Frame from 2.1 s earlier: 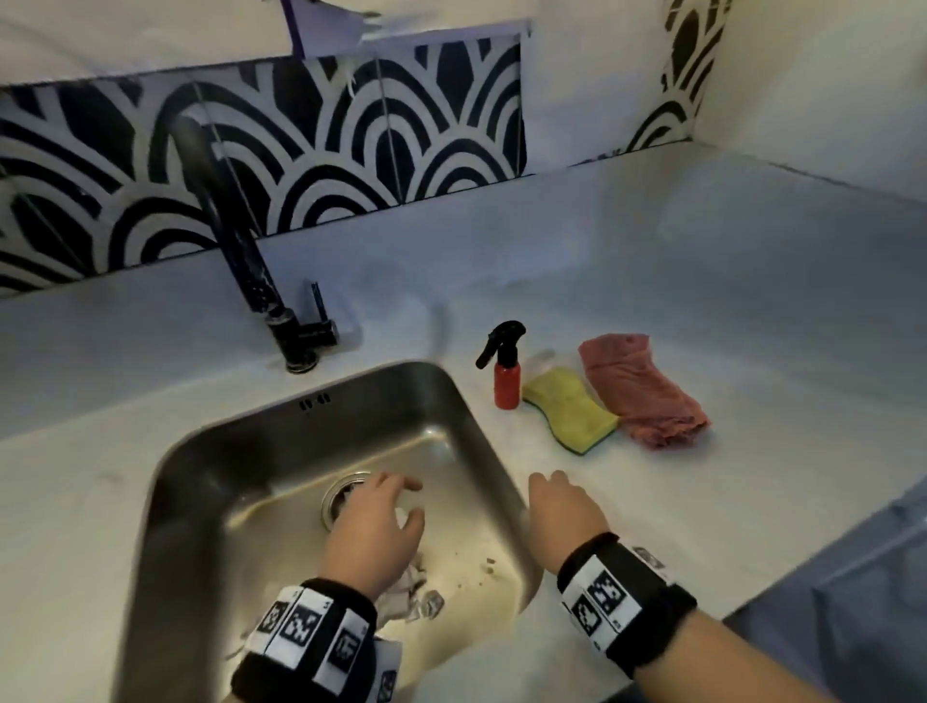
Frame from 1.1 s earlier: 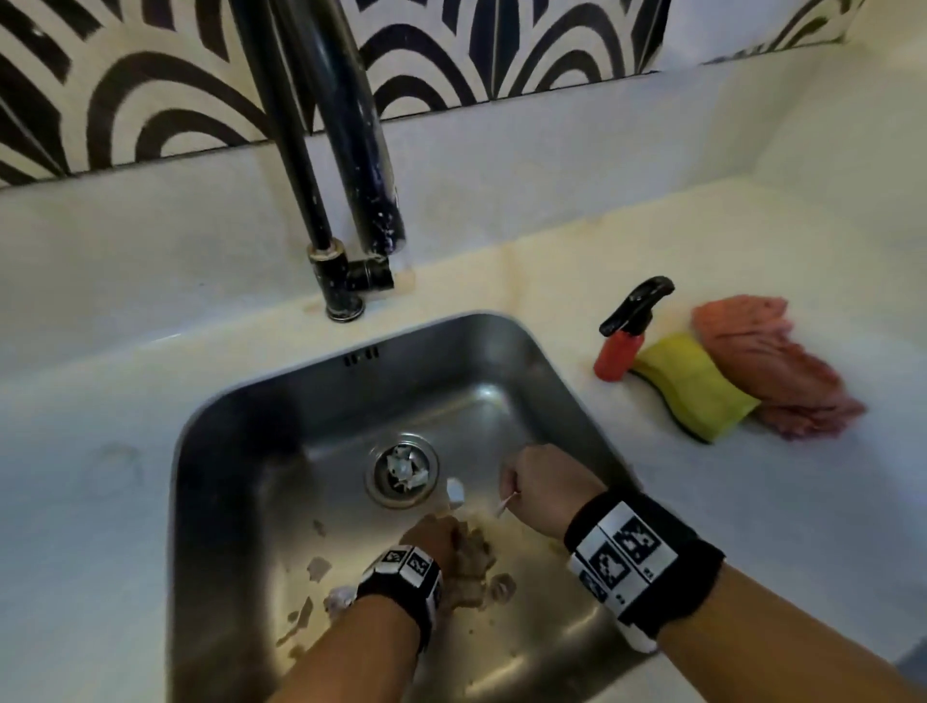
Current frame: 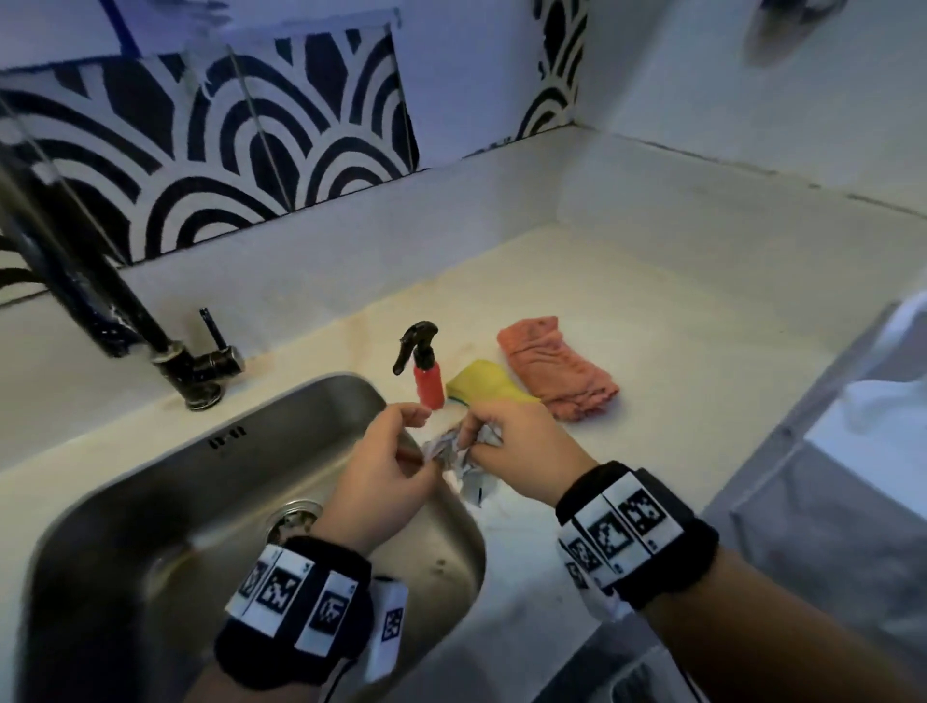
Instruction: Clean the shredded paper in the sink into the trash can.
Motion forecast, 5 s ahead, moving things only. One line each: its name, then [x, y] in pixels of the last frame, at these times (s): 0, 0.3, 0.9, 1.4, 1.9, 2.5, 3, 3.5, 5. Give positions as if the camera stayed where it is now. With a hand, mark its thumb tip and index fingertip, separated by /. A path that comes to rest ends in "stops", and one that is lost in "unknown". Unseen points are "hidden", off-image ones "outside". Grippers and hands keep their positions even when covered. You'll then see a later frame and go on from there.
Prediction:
large clump of shredded paper: [462, 455] [610, 468] [761, 608] [715, 692] outside stops
left hand: [444, 455]/[435, 415] [620, 493]/[612, 456] [776, 543]/[785, 485] [763, 547]/[774, 490] [764, 547]/[765, 498] [479, 515]/[480, 481] [198, 574]/[200, 548] [218, 629]/[217, 603] [236, 676]/[227, 673]
right hand: [478, 448]/[463, 449] [663, 480]/[647, 477] [826, 635]/[844, 621] [761, 694]/[751, 678] [753, 656]/[739, 643] [559, 516]/[551, 509] [287, 510]/[279, 514] [294, 531]/[279, 534] [285, 548]/[285, 541]

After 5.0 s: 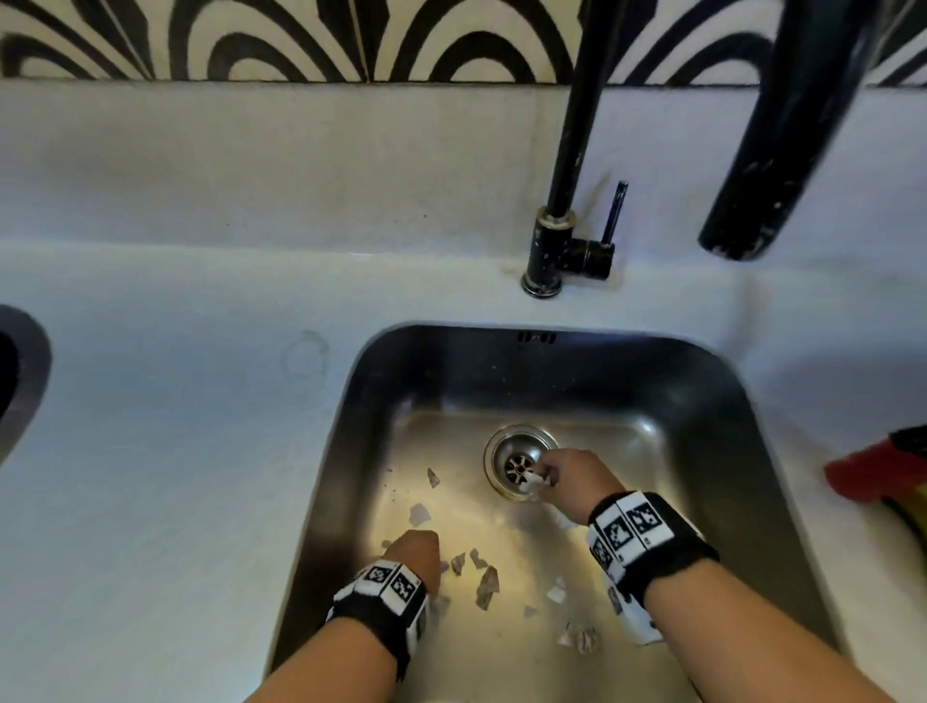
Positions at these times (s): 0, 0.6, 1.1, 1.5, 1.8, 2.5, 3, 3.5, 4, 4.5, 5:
small wad of white paper scraps: [536, 477] [572, 496] [616, 501] [922, 658] outside outside outside hidden hidden hidden hidden
bunch of grey paper shreds: [481, 578] [490, 566] [610, 597] [831, 655] outside outside outside outside hidden hidden hidden
left hand: [434, 556]/[423, 537] [487, 583]/[493, 560] [522, 554]/[518, 548] outside outside outside outside outside outside [478, 489]/[484, 450] [360, 430]/[350, 388]
right hand: [533, 487]/[532, 476] [571, 503]/[569, 491] [622, 518]/[626, 507] outside outside outside outside outside outside [590, 512]/[576, 506] [449, 511]/[442, 480]

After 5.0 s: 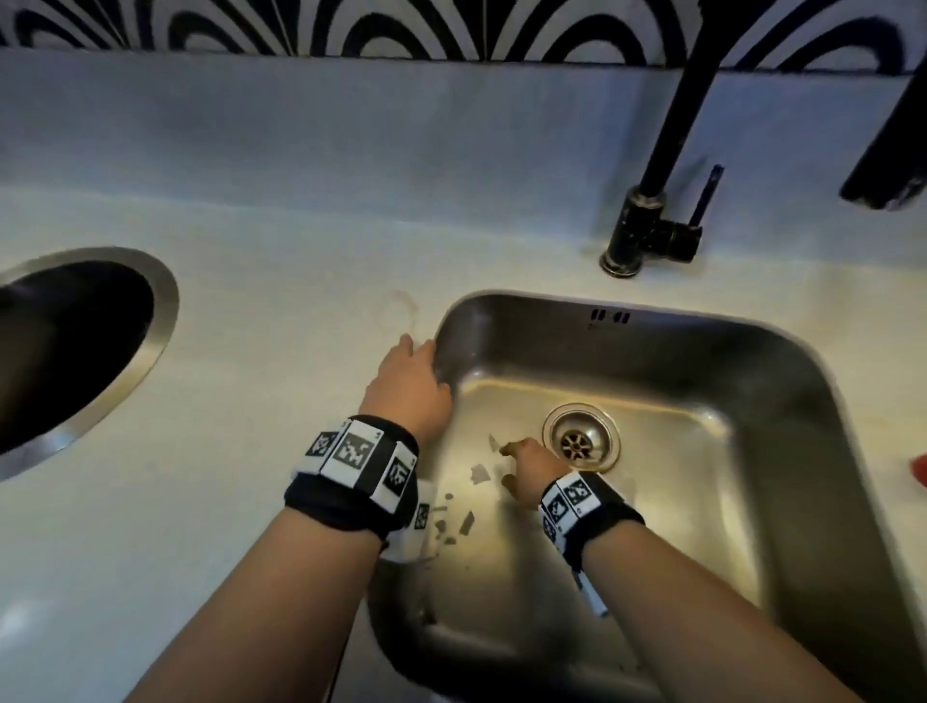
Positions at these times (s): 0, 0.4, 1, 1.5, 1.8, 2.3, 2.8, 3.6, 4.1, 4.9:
bunch of small paper bits: [621, 591] [621, 591] [621, 591] [621, 591] [621, 591] [621, 591] [621, 591] [621, 591] [621, 591] [564, 536]
right hand: [509, 473]/[501, 446] [488, 486]/[468, 451] [443, 513]/[449, 494] [450, 623]/[442, 611] [474, 539]/[462, 503] [494, 579]/[484, 576] [533, 517]/[532, 512] [621, 479]/[611, 474] [601, 580]/[595, 577] [566, 535]/[557, 535]

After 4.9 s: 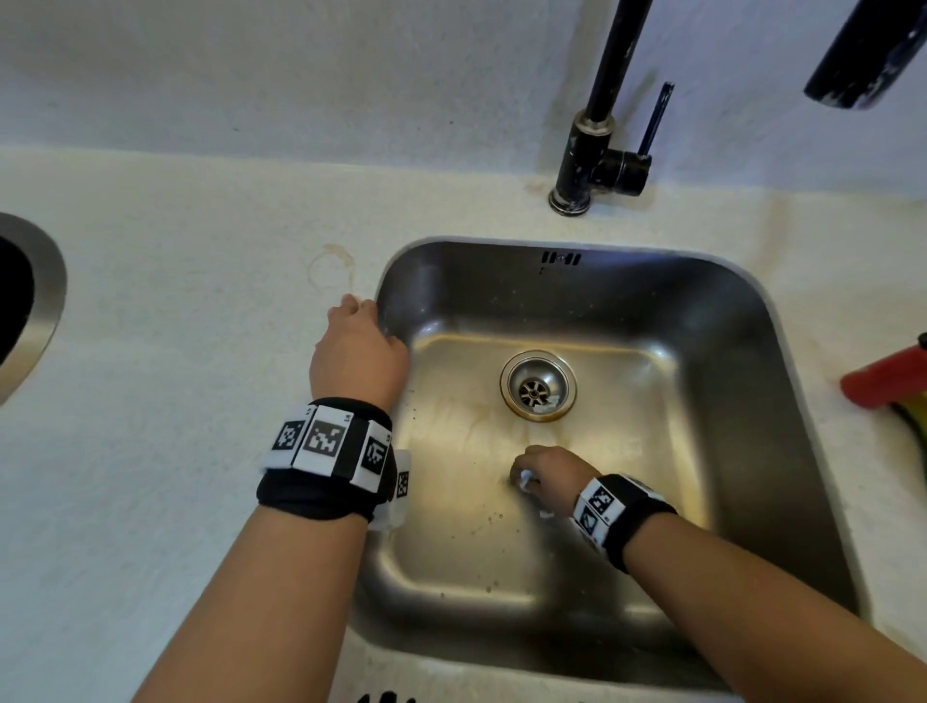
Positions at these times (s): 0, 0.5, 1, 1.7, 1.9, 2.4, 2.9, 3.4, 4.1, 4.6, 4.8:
bunch of small paper bits: [527, 481] [551, 519] [597, 522] [578, 521] [585, 497] [579, 534] [579, 505] [756, 508] outside outside outside
left hand: [388, 335]/[376, 314] [390, 335]/[371, 309] [390, 333]/[372, 310] [391, 335]/[372, 309] [393, 333]/[375, 309] [392, 336]/[381, 332] [398, 336]/[382, 327] [642, 384]/[636, 333] outside outside outside
right hand: [529, 481]/[520, 481] [557, 518]/[544, 519] [586, 512]/[589, 504] [581, 518]/[579, 520] [590, 483]/[587, 483] [584, 525]/[579, 519] [586, 498]/[590, 500] [745, 483]/[751, 483] outside outside outside

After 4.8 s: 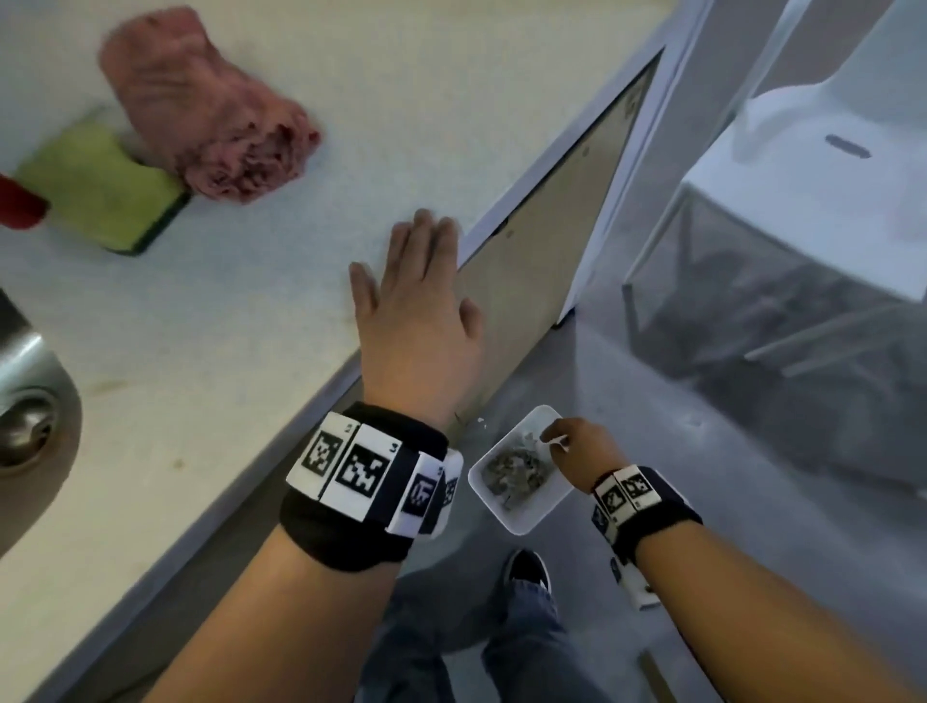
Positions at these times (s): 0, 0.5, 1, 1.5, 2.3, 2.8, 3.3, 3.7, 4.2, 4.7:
white paper scrap: hidden hidden hidden hidden [12, 457] outside outside outside outside [236, 425]
left hand: [460, 295]/[446, 210] [257, 286]/[260, 240] outside outside outside outside outside outside outside [236, 420]/[238, 370]
right hand: [560, 447]/[542, 443] [358, 433]/[342, 434] outside outside [31, 462]/[53, 446] [19, 458]/[36, 456] outside outside outside [269, 397]/[281, 398]

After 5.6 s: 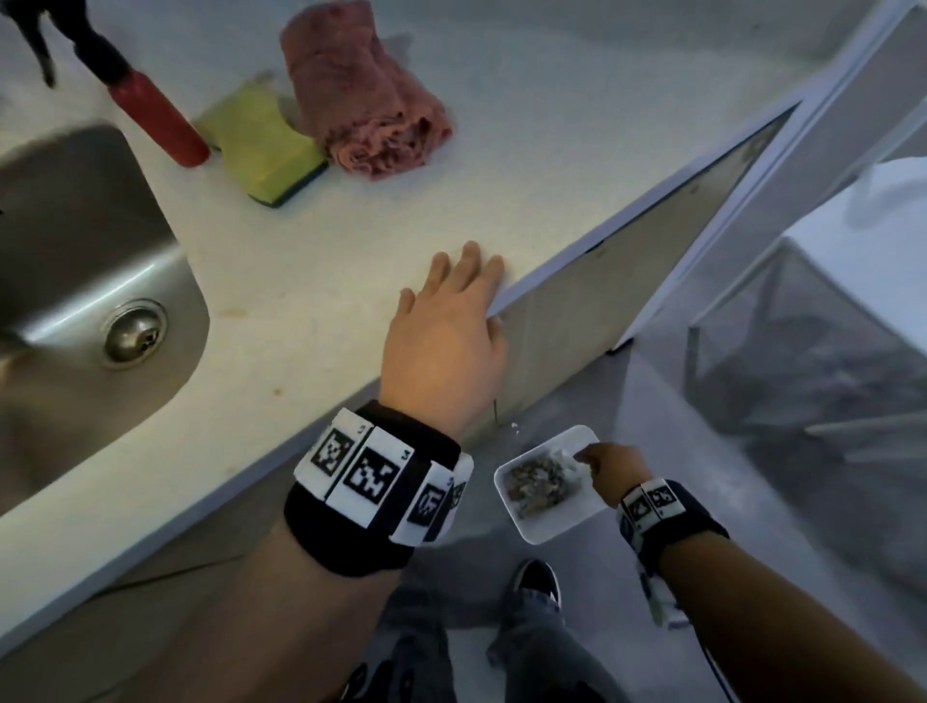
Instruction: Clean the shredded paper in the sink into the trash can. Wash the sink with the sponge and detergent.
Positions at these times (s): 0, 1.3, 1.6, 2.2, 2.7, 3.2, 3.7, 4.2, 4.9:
yellow sponge: [261, 141] [261, 141] [234, 131] [219, 77] outside outside outside outside outside
red spray bottle with black trigger: [133, 94] [133, 94] [133, 94] [133, 94] [133, 94] [133, 94] [128, 93] outside outside
left hand: [491, 306]/[498, 246] [114, 265]/[146, 240] outside outside outside outside outside outside outside
right hand: [588, 468]/[575, 455] [222, 190]/[217, 180] [202, 164]/[203, 106] [146, 89]/[180, 12] outside outside [109, 131]/[112, 88] outside outside

